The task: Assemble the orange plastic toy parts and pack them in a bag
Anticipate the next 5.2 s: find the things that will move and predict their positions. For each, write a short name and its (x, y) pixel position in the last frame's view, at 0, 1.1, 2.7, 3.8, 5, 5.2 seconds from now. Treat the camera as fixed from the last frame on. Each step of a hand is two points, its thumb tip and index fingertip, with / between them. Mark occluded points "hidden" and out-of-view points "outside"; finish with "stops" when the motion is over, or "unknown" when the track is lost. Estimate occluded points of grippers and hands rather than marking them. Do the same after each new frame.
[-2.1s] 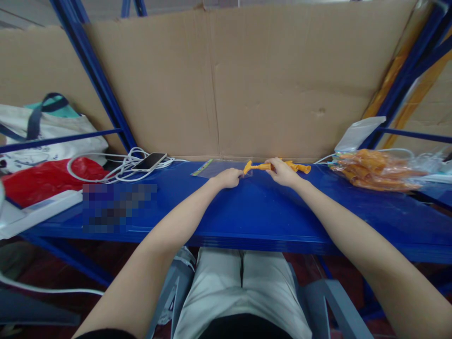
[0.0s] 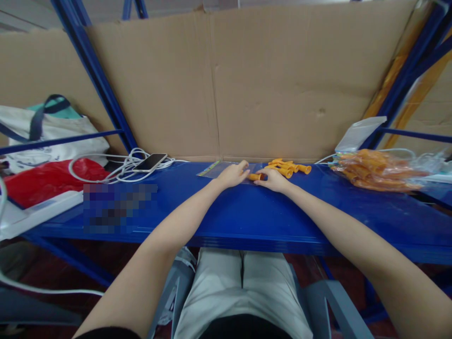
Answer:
orange plastic toy leg: (253, 177) (228, 170) (228, 172) (231, 177) (226, 179) (226, 178)
left hand: (247, 171)/(248, 168) (216, 169)/(217, 173) (218, 166)/(220, 169) (232, 167)/(235, 166) (227, 171)/(230, 173) (228, 170)/(230, 172)
right hand: (254, 181)/(252, 175) (234, 174)/(234, 174) (236, 174)/(234, 171) (235, 178)/(231, 176) (279, 168)/(287, 167) (278, 175)/(282, 173)

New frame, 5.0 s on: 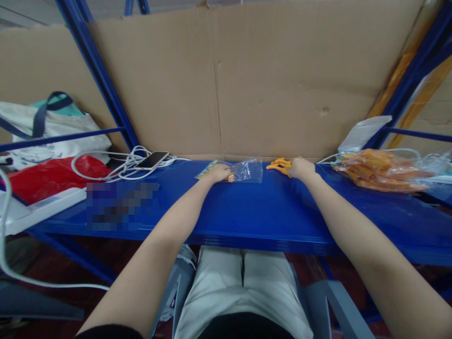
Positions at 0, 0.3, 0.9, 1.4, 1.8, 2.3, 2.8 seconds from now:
orange plastic toy leg: (227, 178) (228, 177) (226, 177) (217, 175) (217, 175) (224, 173) (232, 178)
orange plastic toy leg: hidden hidden (281, 162) (275, 162) (264, 166) (262, 172) (246, 173)
left hand: (229, 170)/(232, 172) (229, 169)/(231, 171) (234, 164)/(239, 163) (250, 172)/(251, 172) (251, 169)/(252, 169) (255, 169)/(262, 160) (231, 168)/(235, 164)
right hand: (281, 168)/(289, 166) (280, 174)/(283, 172) (284, 162)/(286, 160) (279, 153)/(283, 154) (263, 169)/(266, 164) (258, 175)/(260, 172) (255, 179)/(259, 177)

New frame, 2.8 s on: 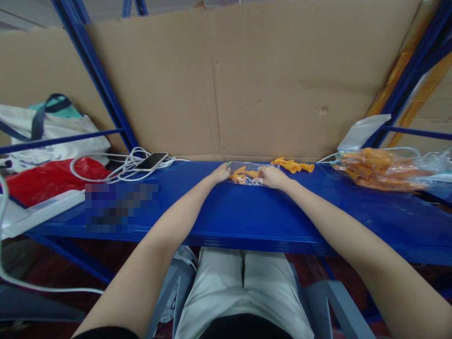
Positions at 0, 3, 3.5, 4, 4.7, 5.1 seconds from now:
clear plastic bag with green header: (241, 174) (232, 169) (232, 169) (233, 169) (237, 170) (244, 174)
orange plastic toy leg: (232, 178) (220, 174) (220, 174) (220, 174) (225, 176) (230, 178)
orange plastic toy leg: (246, 173) (225, 164) (225, 164) (225, 164) (229, 165) (237, 166)
orange plastic toy leg: hidden (278, 159) (275, 162) (273, 163) (265, 170) (255, 173)
left hand: (231, 168)/(234, 164) (215, 169)/(219, 165) (215, 169)/(219, 166) (215, 169)/(220, 166) (219, 169)/(224, 167) (227, 170)/(230, 169)
right hand: (254, 179)/(259, 177) (273, 157)/(279, 155) (269, 164)/(270, 163) (270, 170)/(270, 171) (269, 172)/(269, 169) (261, 173)/(260, 170)

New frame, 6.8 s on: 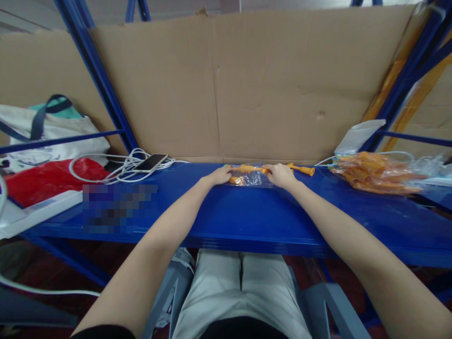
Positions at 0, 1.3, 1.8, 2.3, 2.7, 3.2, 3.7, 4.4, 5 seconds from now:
left hand: (229, 174)/(236, 171) (241, 170)/(242, 174) (238, 172)/(237, 175) (236, 171)/(236, 175) (236, 173)/(237, 174) (236, 174)/(239, 173) (236, 175)/(237, 174) (231, 176)/(235, 176) (227, 173)/(230, 172)
right hand: (268, 172)/(262, 167) (270, 169)/(266, 166) (265, 171)/(268, 173) (266, 169)/(268, 170) (265, 171)/(268, 170) (267, 170)/(270, 169) (267, 171)/(271, 169) (269, 172)/(271, 171) (270, 174)/(266, 172)

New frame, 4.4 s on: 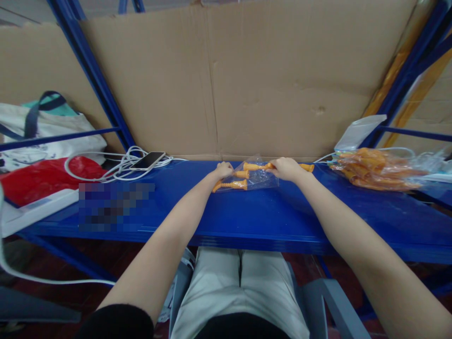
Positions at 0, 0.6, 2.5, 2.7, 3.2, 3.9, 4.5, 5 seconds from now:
left hand: (230, 173)/(233, 174) (226, 170)/(229, 170) (235, 162)/(234, 162) (237, 161)/(236, 161) (238, 161)/(239, 162) (236, 161)/(238, 163) stops

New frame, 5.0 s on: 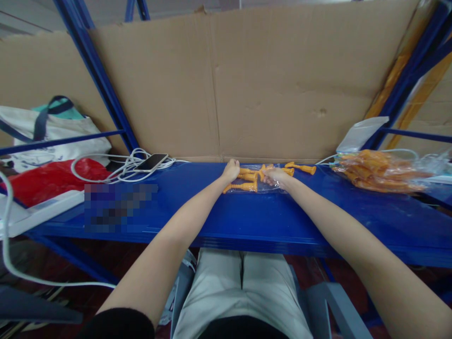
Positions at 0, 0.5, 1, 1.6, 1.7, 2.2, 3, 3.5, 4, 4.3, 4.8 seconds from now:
clear plastic bag with green header: (254, 179) (254, 179) (253, 178) (252, 177) (252, 177) (252, 177) (251, 178) (244, 178) (241, 178) (239, 178) (239, 173)
orange plastic toy leg: (241, 186) (241, 187) (240, 187) (239, 185) (239, 185) (239, 185) (238, 185) (236, 184) (235, 185) (235, 184) (230, 180)
orange plastic toy leg: (252, 172) (252, 173) (250, 173) (249, 172) (249, 172) (249, 172) (248, 173) (247, 173) (247, 173) (247, 172) (241, 170)
left hand: (236, 161)/(240, 163) (238, 161)/(240, 163) (238, 161)/(241, 163) (238, 168)/(240, 163) (238, 168)/(240, 164) (238, 165)/(240, 163) (241, 166)/(242, 173) (241, 170)/(243, 176) (240, 170)/(244, 176) (240, 171)/(243, 177) (232, 170)/(235, 175)
right hand: (261, 171)/(260, 174) (263, 172)/(260, 173) (256, 173)/(253, 176) (259, 174)/(257, 170) (263, 173)/(260, 171) (261, 176)/(260, 173) (256, 176)/(254, 176) (250, 178)/(246, 179) (250, 180)/(246, 181) (249, 180)/(244, 178) (284, 173)/(280, 168)

